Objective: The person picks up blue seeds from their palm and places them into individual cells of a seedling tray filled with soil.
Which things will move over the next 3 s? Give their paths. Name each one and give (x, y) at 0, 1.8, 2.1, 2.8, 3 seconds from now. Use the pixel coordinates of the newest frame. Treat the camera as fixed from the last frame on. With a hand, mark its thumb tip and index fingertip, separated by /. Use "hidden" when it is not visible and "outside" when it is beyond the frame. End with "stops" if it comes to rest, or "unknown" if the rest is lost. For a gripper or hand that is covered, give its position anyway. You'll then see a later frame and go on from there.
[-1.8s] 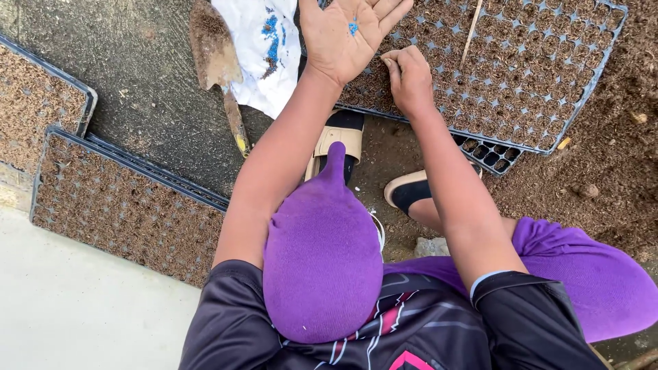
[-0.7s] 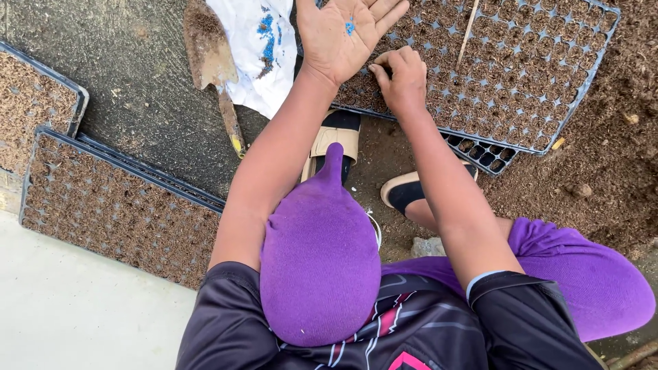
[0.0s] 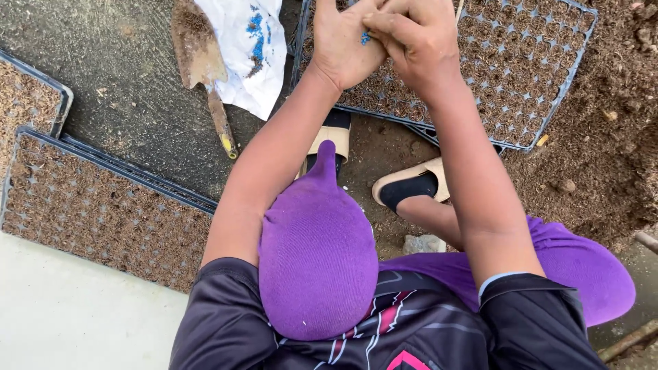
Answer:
right hand: (381, 33)/(373, 22) (362, 85)/(366, 78) (365, 76)/(369, 72) (377, 42)/(378, 32) (378, 41)/(380, 36)

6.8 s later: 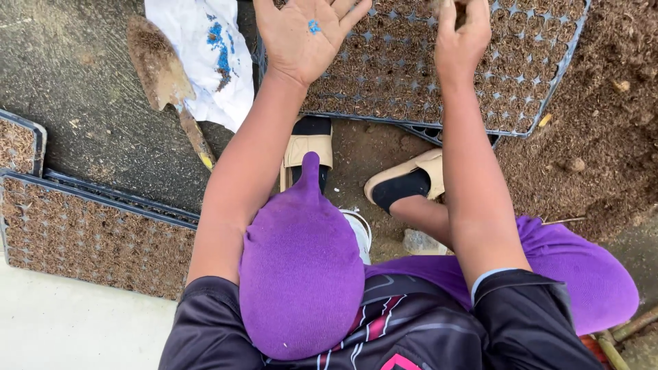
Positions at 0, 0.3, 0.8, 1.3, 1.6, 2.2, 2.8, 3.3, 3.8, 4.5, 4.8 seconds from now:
small bunch of blue seeds: (314, 27) (317, 26) (302, 10) outside (315, 92) (323, 95) (345, 95) (337, 83) (340, 76) (350, 68) (348, 74)
thin wooden stick: hidden hidden hidden hidden (442, 18) outside outside outside outside outside (410, 4)

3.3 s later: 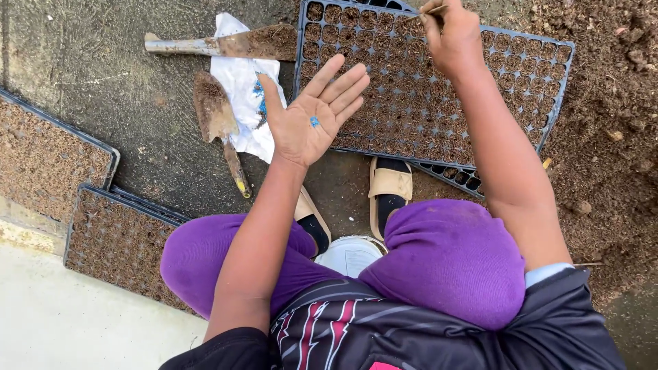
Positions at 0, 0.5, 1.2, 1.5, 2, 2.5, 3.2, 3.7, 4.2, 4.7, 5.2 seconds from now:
small bunch of blue seeds: (315, 121) (318, 116) (324, 109) (324, 114) (311, 102) (317, 106) (324, 110) (328, 114) (341, 119) (340, 120) (334, 119)
thin wooden stick: (428, 12) (405, 38) (406, 49) (396, 61) (415, 59) (389, 84) (401, 96) (464, 65) (460, 75) stops
left hand: (256, 78)/(341, 58) (261, 70)/(344, 51) (267, 64)/(352, 43) (267, 68)/(352, 49) (250, 63)/(332, 35) (256, 63)/(339, 38) (265, 68)/(347, 52) (269, 71)/(350, 48) (277, 71)/(368, 46) (277, 76)/(367, 51) (275, 75)/(359, 53)
right hand: (424, 15)/(428, 10) (401, 42)/(405, 37) (407, 52)/(412, 48) (396, 61)/(400, 56) (410, 67)/(414, 61) (389, 87)/(392, 83) (397, 103)/(399, 96) (464, 76)/(467, 65) (359, 120)/(356, 112) (351, 120)/(351, 114) (404, 67)/(406, 65)

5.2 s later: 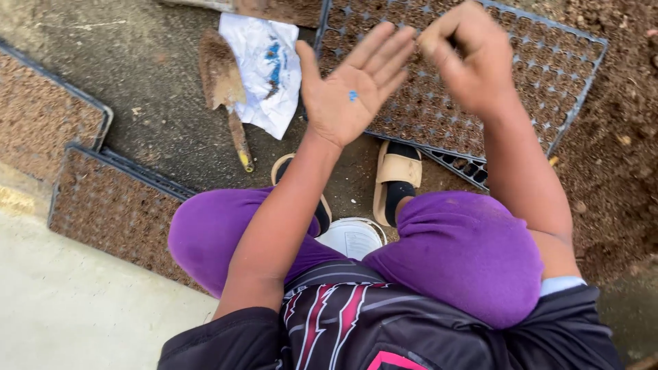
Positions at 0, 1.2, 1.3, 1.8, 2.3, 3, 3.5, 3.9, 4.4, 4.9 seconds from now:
small bunch of blue seeds: (353, 96) (339, 91) (339, 93) (339, 92) (354, 88) (365, 103) (368, 103) (370, 100) (335, 89) (346, 89)
left hand: (292, 40)/(389, 24) (273, 38)/(371, 18) (274, 40)/(370, 20) (274, 41)/(370, 18) (290, 39)/(383, 13) (300, 41)/(403, 25) (309, 41)/(413, 42) (311, 39)/(415, 36) (268, 34)/(372, 17) (281, 33)/(383, 14)
right hand: (434, 45)/(435, 43) (447, 17)/(446, 17) (450, 14)/(450, 16) (451, 17)/(448, 11) (463, 3)/(470, 8) (382, 102)/(374, 97) (388, 95)/(389, 90) (432, 59)/(432, 63) (426, 23)/(431, 18) (444, 14)/(444, 20)

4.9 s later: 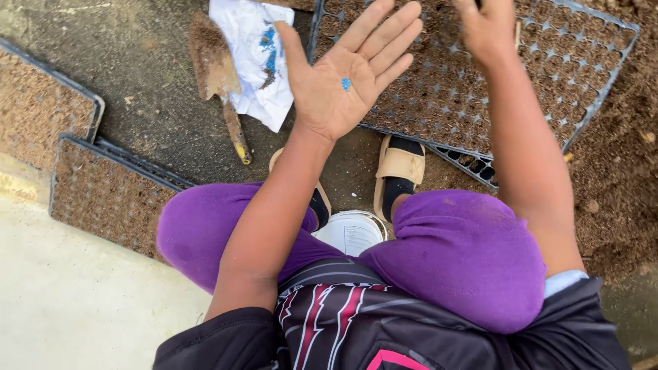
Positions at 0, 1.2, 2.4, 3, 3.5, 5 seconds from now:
small bunch of blue seeds: (347, 84) (364, 98) (333, 84) (335, 86) (336, 87) (360, 94)
left hand: (274, 22)/outside (290, 37)/(409, 2) (260, 31)/(365, 0) (262, 33)/(368, 2) (263, 33)/(368, 2) (286, 37)/outside
right hand: outside/(454, 0) (383, 102)/(381, 94) (432, 31)/(433, 31) (432, 39)/(427, 34) (429, 41)/(432, 35) (377, 100)/(376, 93)

